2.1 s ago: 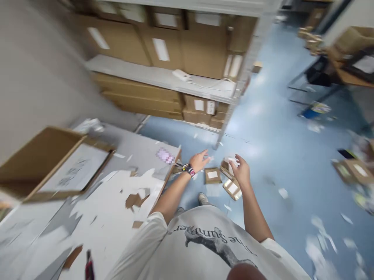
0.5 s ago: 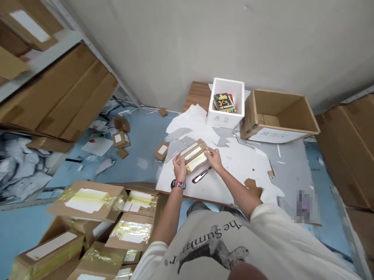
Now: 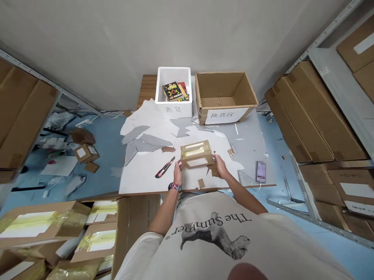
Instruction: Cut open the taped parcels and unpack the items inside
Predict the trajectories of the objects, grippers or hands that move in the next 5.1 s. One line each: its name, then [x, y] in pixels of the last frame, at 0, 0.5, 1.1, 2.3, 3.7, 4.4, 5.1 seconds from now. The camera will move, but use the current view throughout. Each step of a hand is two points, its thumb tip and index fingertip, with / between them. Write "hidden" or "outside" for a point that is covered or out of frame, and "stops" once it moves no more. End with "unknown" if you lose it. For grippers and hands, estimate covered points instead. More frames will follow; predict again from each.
small cardboard parcel with yellow tape: [196, 155] [207, 165] [200, 165] hidden [197, 165] [193, 160] [195, 161]
red and black utility knife: [165, 167] [165, 167] [165, 167] [168, 165] [217, 154] [198, 156] [206, 156]
left hand: [173, 159]/[181, 157] [202, 169]/[200, 163] [177, 165]/[189, 168] [171, 170]/[169, 165] [191, 168]/[182, 156] [189, 164]/[183, 159] [189, 164]/[180, 157]

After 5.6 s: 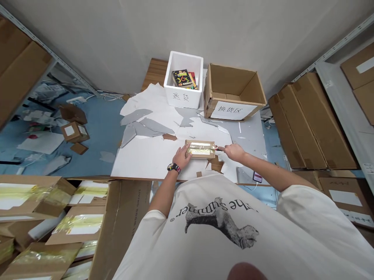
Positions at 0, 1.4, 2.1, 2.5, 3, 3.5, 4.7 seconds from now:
small cardboard parcel with yellow tape: [200, 149] [199, 151] [204, 153] [205, 154] stops
red and black utility knife: [221, 149] [199, 149] [224, 155] [225, 161] [225, 160] [231, 168] [228, 160]
left hand: [191, 154]/[190, 143] [192, 155]/[186, 149] [192, 155]/[189, 150] [193, 155]/[190, 153] stops
right hand: [228, 151]/[219, 148] [205, 152]/[199, 149] [229, 158]/[223, 156] [230, 166]/[225, 160] [229, 163]/[225, 159] [233, 170]/[230, 167] [216, 155]/[214, 156]

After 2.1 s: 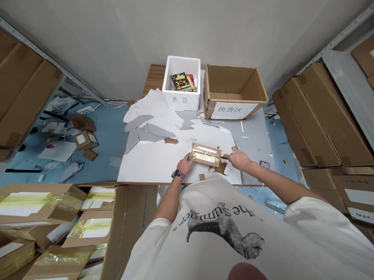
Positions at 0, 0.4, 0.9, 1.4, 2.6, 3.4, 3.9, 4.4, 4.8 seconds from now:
small cardboard parcel with yellow tape: [206, 155] [207, 156] [206, 156] [208, 159] stops
red and black utility knife: [226, 157] [228, 163] [227, 161] [234, 169] [231, 161] [230, 162] [236, 150] [208, 160] [205, 160]
right hand: [231, 160]/[225, 158] [232, 167]/[227, 161] [232, 165]/[227, 160] [237, 172]/[233, 168] [218, 157]/[216, 158] [232, 168]/[232, 162] [234, 156]/[233, 153] [213, 162]/[206, 158] [213, 163]/[206, 160]

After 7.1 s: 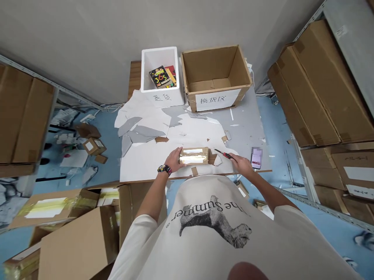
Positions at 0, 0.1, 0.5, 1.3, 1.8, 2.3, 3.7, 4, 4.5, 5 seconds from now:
red and black utility knife: [226, 156] [225, 156] [217, 157] [218, 155] [216, 156] [217, 156] [220, 148] [216, 143] [167, 160] [170, 161]
left hand: [184, 165]/[182, 147] [186, 164]/[185, 147] [200, 165]/[204, 150] [201, 164]/[201, 155] [201, 165]/[202, 158] [202, 159]/[202, 156] [199, 151]/[201, 148] [202, 151]/[201, 146] [166, 162]/[169, 160] [170, 161]/[170, 165]
right hand: [230, 159]/[227, 154] [230, 159]/[227, 154] [221, 160]/[217, 155] [222, 157]/[219, 154] [218, 157]/[215, 157] [223, 158]/[218, 156] [225, 155]/[220, 147] [215, 153]/[216, 142] [189, 165]/[187, 156] [190, 162]/[189, 160]

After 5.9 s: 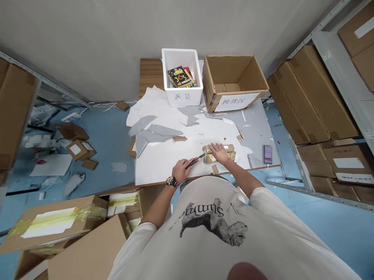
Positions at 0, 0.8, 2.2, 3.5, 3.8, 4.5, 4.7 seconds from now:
small cardboard parcel with yellow tape: [219, 153] [219, 153] [218, 152] [216, 145] [216, 142] stops
red and black utility knife: [193, 162] [197, 156] [181, 149] [196, 148] [190, 144] [198, 147] [202, 148]
left hand: [191, 165]/[194, 158] [194, 159]/[200, 154] [182, 151]/[184, 147] [202, 147]/[201, 150] [192, 145]/[192, 147] [198, 150]/[198, 145] [201, 150]/[201, 144]

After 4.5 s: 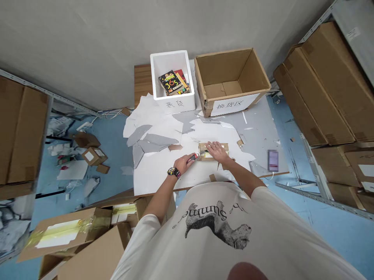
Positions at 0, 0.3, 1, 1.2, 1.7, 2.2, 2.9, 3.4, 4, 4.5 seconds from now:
red and black utility knife: [193, 157] [198, 158] [187, 162] [194, 159] [194, 155] [196, 154] [187, 155] [194, 152] [178, 150] [222, 156]
left hand: [192, 161]/[194, 155] [196, 161]/[197, 154] [188, 164]/[188, 162] [193, 162]/[191, 158] [194, 157]/[192, 154] [195, 156]/[193, 153] [190, 157]/[190, 158] [194, 153]/[191, 158] [177, 147]/[183, 150] [219, 161]/[220, 153]
right hand: [209, 150]/[204, 145] [209, 149]/[204, 146] [209, 149]/[205, 145] [209, 149]/[205, 145] [208, 149]/[205, 148] [210, 148]/[206, 145] [200, 156]/[202, 150] [200, 158]/[202, 152] [210, 154]/[210, 148] [219, 156]/[216, 156]

